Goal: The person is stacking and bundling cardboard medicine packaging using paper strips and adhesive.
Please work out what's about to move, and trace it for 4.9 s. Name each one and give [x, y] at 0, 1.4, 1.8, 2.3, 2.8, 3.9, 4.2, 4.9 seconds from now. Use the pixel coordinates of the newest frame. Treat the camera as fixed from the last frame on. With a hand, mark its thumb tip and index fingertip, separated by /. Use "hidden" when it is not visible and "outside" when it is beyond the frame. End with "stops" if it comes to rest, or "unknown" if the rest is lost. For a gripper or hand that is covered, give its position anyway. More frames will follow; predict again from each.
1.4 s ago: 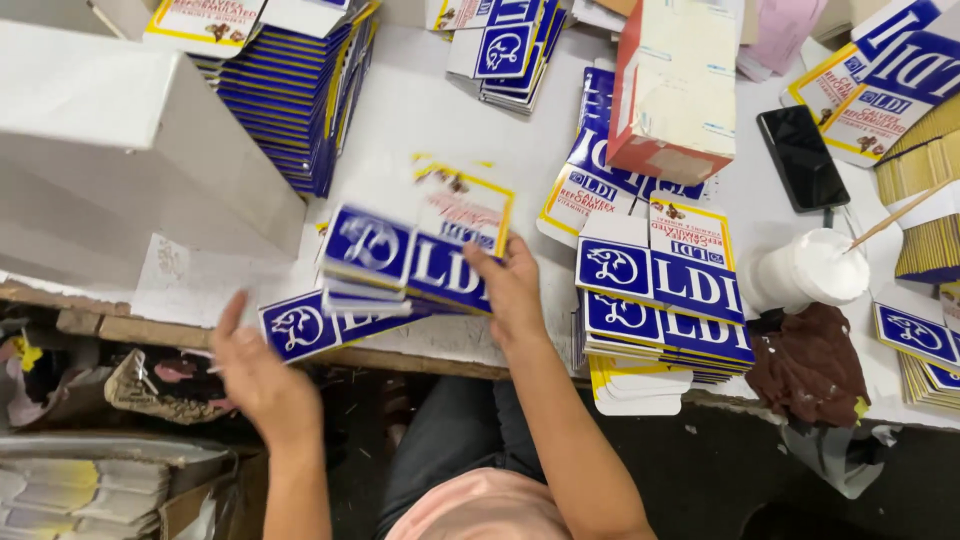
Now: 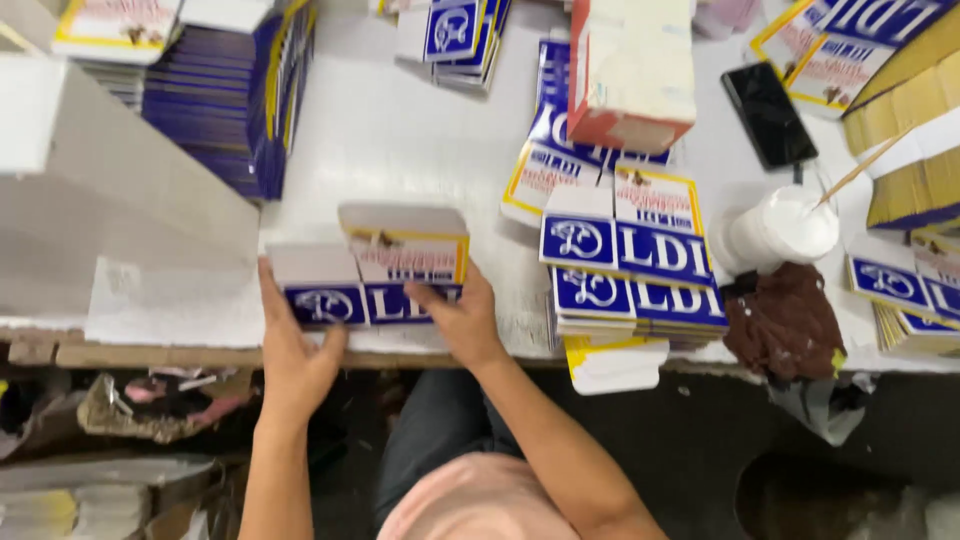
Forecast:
small bunch of flat blue LDI cartons: [375, 282] [639, 277] [626, 299] [601, 356] [504, 376] hidden hidden hidden
thick stack of flat blue LDI cartons: [627, 270] [627, 270] [629, 279] [598, 334] [502, 354] [375, 266] [355, 262] [311, 305]
left hand: [338, 325]/[264, 258] [527, 302]/[526, 285] [585, 338]/[566, 295] [550, 395]/[513, 351] [484, 413]/[465, 370] [317, 327]/[297, 195] [307, 310]/[287, 186] [42, 341]/[209, 240]
right hand: [406, 299]/[420, 258] [698, 235]/[712, 213] [681, 272]/[682, 247] [660, 322]/[663, 296] [554, 326]/[554, 294] [413, 208]/[408, 166] [438, 294]/[402, 173] [386, 331]/[388, 220]

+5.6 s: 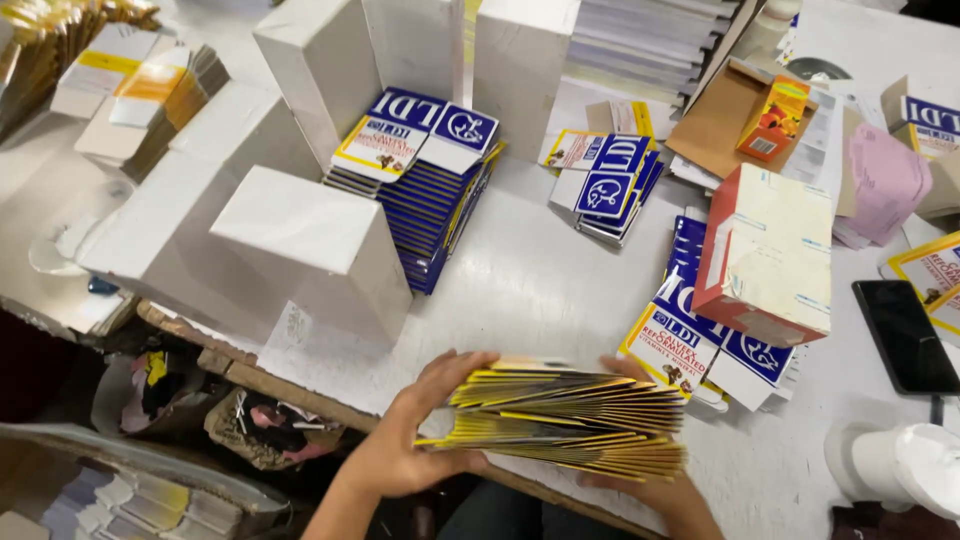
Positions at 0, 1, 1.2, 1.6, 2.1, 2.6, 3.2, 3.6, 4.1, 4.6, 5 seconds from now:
thick stack of flat blue LDI cartons: [558, 420] [569, 417] [569, 397] [573, 394] [589, 468] [585, 411] [576, 413] [557, 425] [551, 411] [552, 409] [563, 398]
left hand: [482, 471]/[476, 349] [562, 474]/[477, 345] [547, 450]/[485, 325] [555, 450]/[490, 325] [583, 503]/[507, 376] [546, 467]/[507, 335] [529, 385]/[506, 322] [502, 424]/[500, 350] [516, 467]/[520, 431] [524, 455]/[519, 395] [533, 428]/[516, 361]
right hand: [581, 476]/[617, 368] [631, 424]/[621, 389] [636, 455]/[624, 406] [625, 411]/[619, 375] [623, 470]/[623, 436] [594, 477]/[609, 432] [583, 491]/[586, 456] [577, 492]/[578, 463] [583, 483]/[582, 455] [582, 479]/[582, 449] [587, 462]/[601, 401]

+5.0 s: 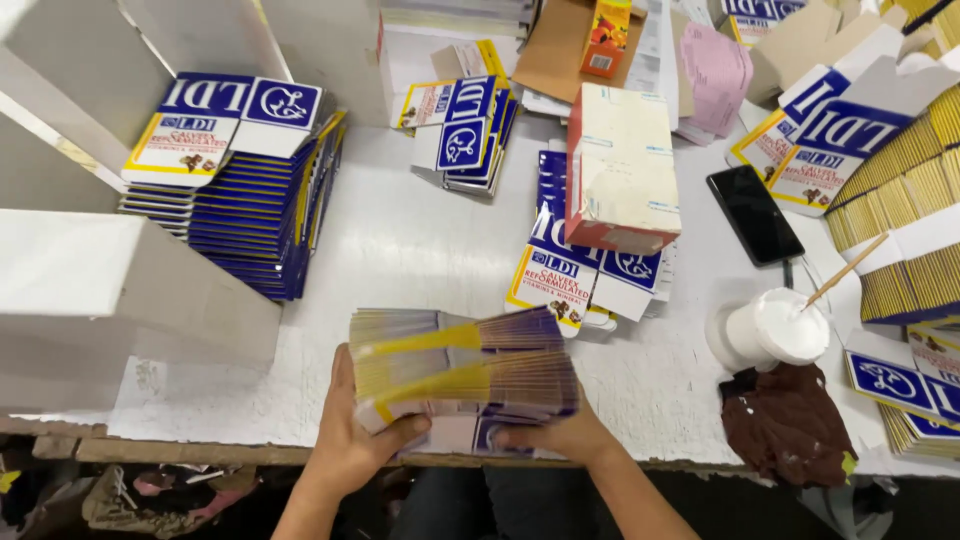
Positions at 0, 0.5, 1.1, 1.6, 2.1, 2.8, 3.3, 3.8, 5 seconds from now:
thick stack of flat blue LDI cartons: [462, 375] [404, 327] [361, 276] [364, 275] [365, 271] [383, 277] [382, 288] [376, 290] [377, 295]
left hand: [425, 419]/[398, 353] [329, 331]/[309, 308] [385, 366]/[341, 316] [384, 373]/[321, 323] [340, 400]/[296, 376] [303, 350]/[289, 334] [309, 348]/[285, 323] [287, 382]/[263, 358] [393, 326]/[360, 275]
right hand: [496, 432]/[503, 367] [444, 337]/[445, 324] [396, 282]/[405, 277] [420, 254]/[460, 243] [386, 128]/[379, 117] [482, 184]/[435, 187] [485, 198]/[454, 188] [405, 153]/[424, 126] [451, 197]/[465, 177]

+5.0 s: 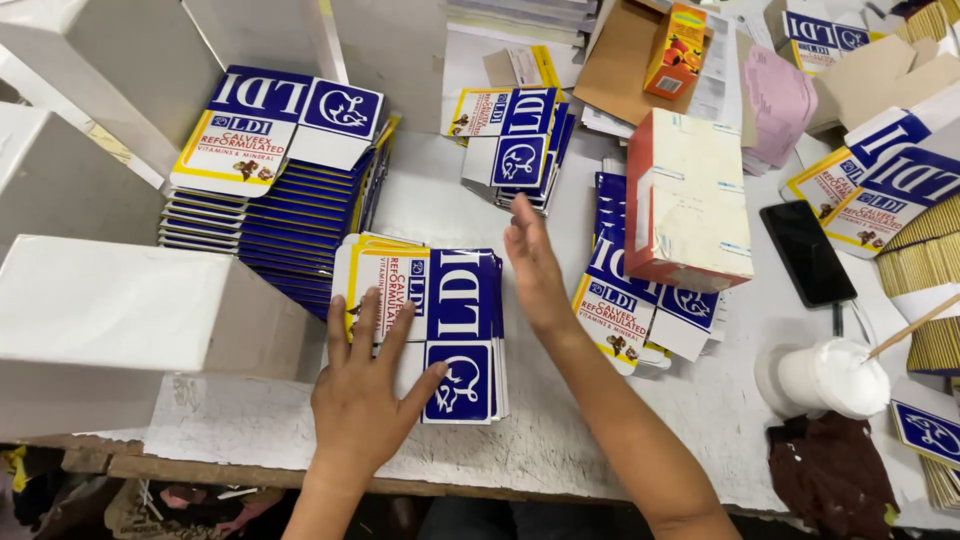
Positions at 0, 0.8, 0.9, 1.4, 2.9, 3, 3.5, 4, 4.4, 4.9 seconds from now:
thick stack of flat blue LDI cartons: [420, 327] [452, 338] [449, 337] [431, 339] stops
bunch of flat blue and yellow LDI cartons: [279, 126] [279, 126] [279, 126] [279, 126] [277, 106] [265, 95] [273, 115] [252, 44] [653, 180] outside
left hand: [442, 367]/[406, 307] [370, 368]/[381, 342] [370, 373]/[385, 347] [333, 401]/[325, 361] [337, 415]/[328, 395] [337, 414]/[329, 394] [336, 415]/[328, 395] [334, 417]/[326, 397] [463, 502]/[419, 503] outside
right hand: [514, 229]/[520, 200] [480, 332]/[533, 273] [475, 331]/[534, 268] [475, 304]/[522, 236] [331, 123]/[285, 81] [338, 121]/[297, 77] [325, 125]/[281, 84] [358, 91]/[332, 55] [643, 274]/[630, 242] outside/[809, 520]

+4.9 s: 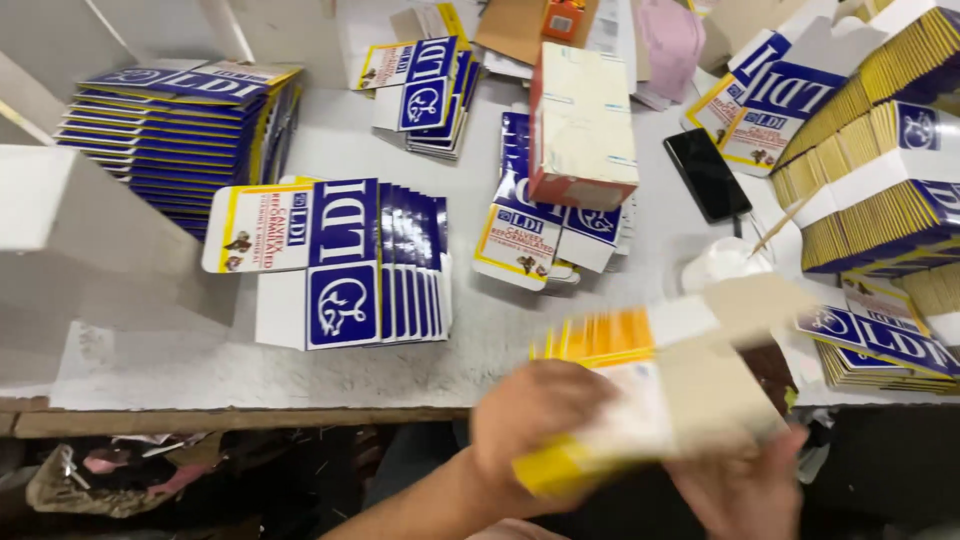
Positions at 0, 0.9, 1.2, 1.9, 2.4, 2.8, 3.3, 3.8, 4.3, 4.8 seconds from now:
bunch of flat blue and yellow LDI cartons: [660, 382] [594, 324] [603, 301] [602, 219] [588, 201] [609, 231] [595, 353] [563, 370] [602, 376] [600, 375]
left hand: [607, 432]/[580, 408] [507, 330]/[487, 314] [525, 309]/[510, 308] [515, 221]/[522, 233] [507, 219]/[518, 233] [525, 275]/[519, 271] [518, 379]/[497, 311] [554, 420]/[549, 371] [593, 462]/[576, 357] [577, 401]/[560, 313]
right hand: [764, 430]/[674, 377] [637, 369]/[636, 333] [668, 339]/[656, 313] [752, 299]/[671, 270] [783, 307]/[691, 280] [774, 301]/[709, 266] [606, 370]/[632, 329] [596, 387]/[611, 334] [614, 394]/[607, 321] [611, 379]/[594, 313]

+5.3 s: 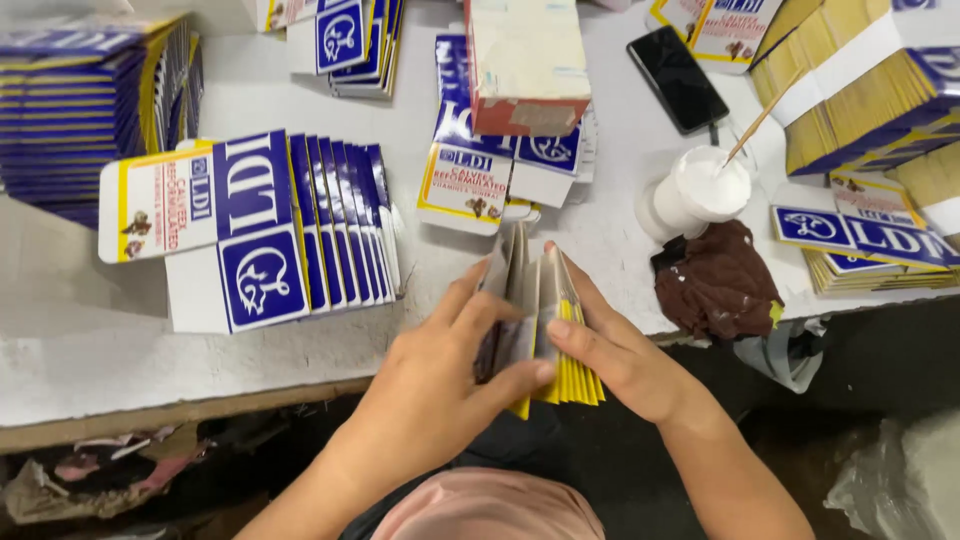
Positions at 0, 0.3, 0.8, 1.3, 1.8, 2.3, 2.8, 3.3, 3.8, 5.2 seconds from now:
thick stack of flat blue LDI cartons: [258, 228] [258, 228] [258, 228] [258, 228] [258, 228] [258, 228] [258, 228] [258, 228] [281, 227] [429, 307]
bunch of flat blue and yellow LDI cartons: [537, 327] [538, 329] [550, 319] [551, 320] [548, 318] [526, 338] [437, 336] [274, 236] [302, 212] [431, 373]
left hand: [524, 362]/[509, 314] [528, 362]/[505, 322] [539, 356]/[529, 307] [533, 363]/[531, 300] [556, 369]/[515, 309] [540, 388]/[469, 327] [440, 380]/[410, 341] [192, 291]/[159, 302] [220, 234]/[256, 229] [405, 424]/[387, 369]
right hand: [561, 323]/[547, 254] [567, 322]/[552, 257] [577, 315]/[557, 257] [584, 313]/[564, 259] [593, 308]/[568, 256] [594, 320]/[552, 262] [517, 338]/[513, 306] [352, 262]/[378, 216] [364, 233]/[364, 198] [489, 287]/[493, 251]

